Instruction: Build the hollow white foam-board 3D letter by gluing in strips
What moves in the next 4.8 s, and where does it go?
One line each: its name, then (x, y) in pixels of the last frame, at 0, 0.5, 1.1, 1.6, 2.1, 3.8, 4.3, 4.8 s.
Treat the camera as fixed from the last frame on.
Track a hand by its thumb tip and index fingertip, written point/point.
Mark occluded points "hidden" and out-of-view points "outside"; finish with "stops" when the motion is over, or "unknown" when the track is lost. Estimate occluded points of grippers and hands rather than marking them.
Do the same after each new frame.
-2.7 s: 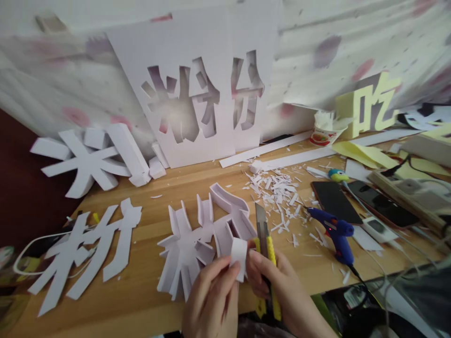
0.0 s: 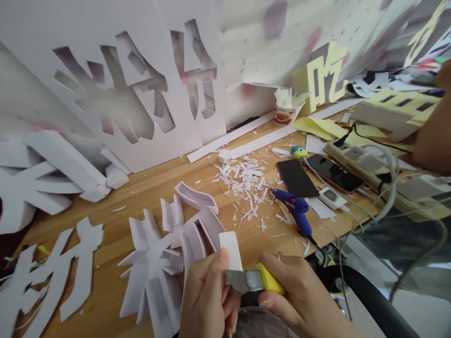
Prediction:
small white foam-board strip: (232, 257) (226, 264) (223, 268) (217, 277) (209, 270) hidden hidden (208, 269)
yellow utility knife: (266, 279) (259, 278) (255, 274) (252, 267) (261, 255) (248, 283) (255, 234) (249, 241)
left hand: (233, 240)/(227, 291) (226, 252)/(221, 307) (228, 256)/(226, 314) (220, 257)/(211, 321) (208, 255)/(203, 314) unknown
right hand: (254, 302)/(263, 291) (247, 300)/(259, 287) (243, 293)/(257, 287) (237, 280)/(255, 279) (248, 256)/(259, 269) (232, 297)/(256, 296) (239, 241)/(252, 253) (223, 240)/(230, 252)

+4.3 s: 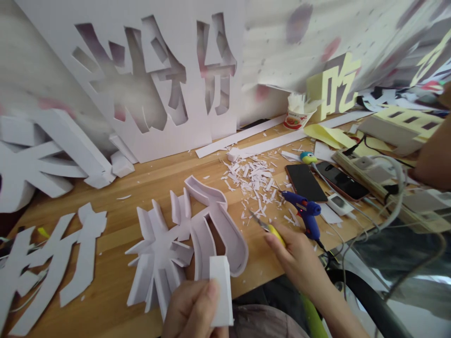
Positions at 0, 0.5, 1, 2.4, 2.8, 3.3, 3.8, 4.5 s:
small white foam-board strip: hidden (231, 262) (224, 266) (217, 271) (232, 264) (245, 253) (245, 263) (244, 265)
yellow utility knife: (273, 232) (271, 237) (263, 247) (239, 265) (259, 251) (266, 260) (277, 252) (281, 251)
right hand: (259, 236)/(266, 250) (246, 234)/(248, 247) (235, 253)/(241, 263) (226, 279)/(223, 239) (249, 252)/(241, 226) (256, 270)/(244, 236) (268, 258)/(254, 234) (272, 257)/(258, 234)

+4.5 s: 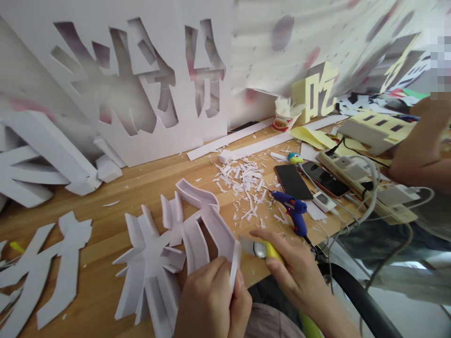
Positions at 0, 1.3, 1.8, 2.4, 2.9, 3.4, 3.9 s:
small white foam-board strip: (235, 267) (229, 268) (222, 264) (222, 267) (218, 275) (224, 275) (213, 268)
yellow utility knife: (269, 251) (264, 240) (247, 249) (254, 246) (245, 259) (260, 244) (248, 273)
left hand: (228, 275)/(239, 296) (220, 275)/(229, 298) (217, 270)/(227, 293) (221, 268)/(224, 304) (212, 280)/(222, 297) (222, 279)/(225, 313) (200, 265)/(203, 254)
right hand: (261, 257)/(248, 235) (254, 247)/(247, 235) (238, 249)/(239, 236) (227, 251)/(229, 253) (229, 274)/(233, 260) (243, 246)/(234, 246) (211, 282)/(231, 287)

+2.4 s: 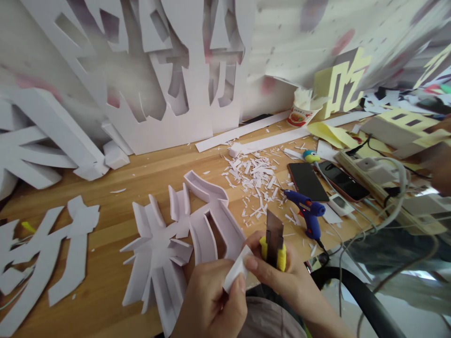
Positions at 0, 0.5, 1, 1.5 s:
small white foam-board strip: (237, 269) (232, 277) (239, 277) (226, 268)
yellow utility knife: (273, 250) (260, 262) (280, 248) (268, 280)
left hand: (238, 271)/(238, 308) (225, 282)/(236, 301) (238, 282)/(240, 318) (211, 262)/(214, 251)
right hand: (244, 253)/(242, 253) (247, 278)/(245, 260) (263, 250)/(248, 246) (228, 287)/(245, 290)

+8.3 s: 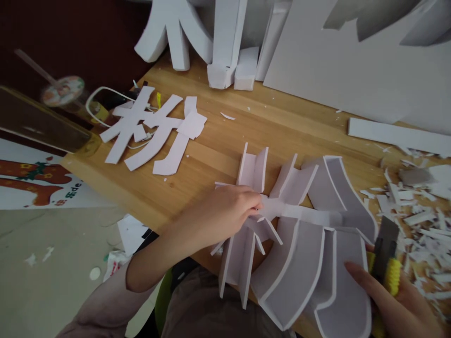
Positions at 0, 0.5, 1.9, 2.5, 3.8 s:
small white foam-board strip: (259, 216) (257, 216) (329, 305) outside outside
yellow utility knife: (384, 266) (386, 269) outside hidden outside
left hand: (255, 207)/(260, 217) (247, 208)/(251, 219) (304, 302)/(335, 285) unknown
right hand: (340, 256)/(344, 242) (339, 256)/(354, 241) outside/(356, 303) unknown

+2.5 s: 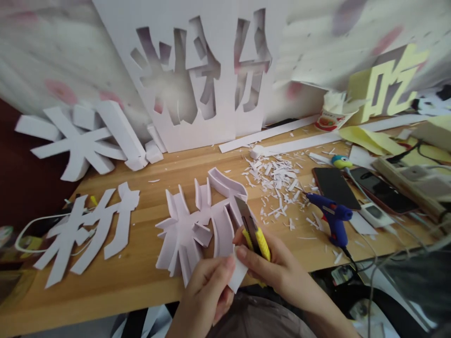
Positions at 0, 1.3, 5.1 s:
small white foam-board strip: (237, 270) (226, 252) (240, 236)
yellow utility knife: (256, 239) (254, 282) (266, 268)
left hand: (233, 252)/(228, 294) (218, 259)/(217, 267) (240, 233)/(239, 265)
right hand: (236, 244)/(235, 244) (240, 300)/(256, 290) (258, 274)/(261, 275)

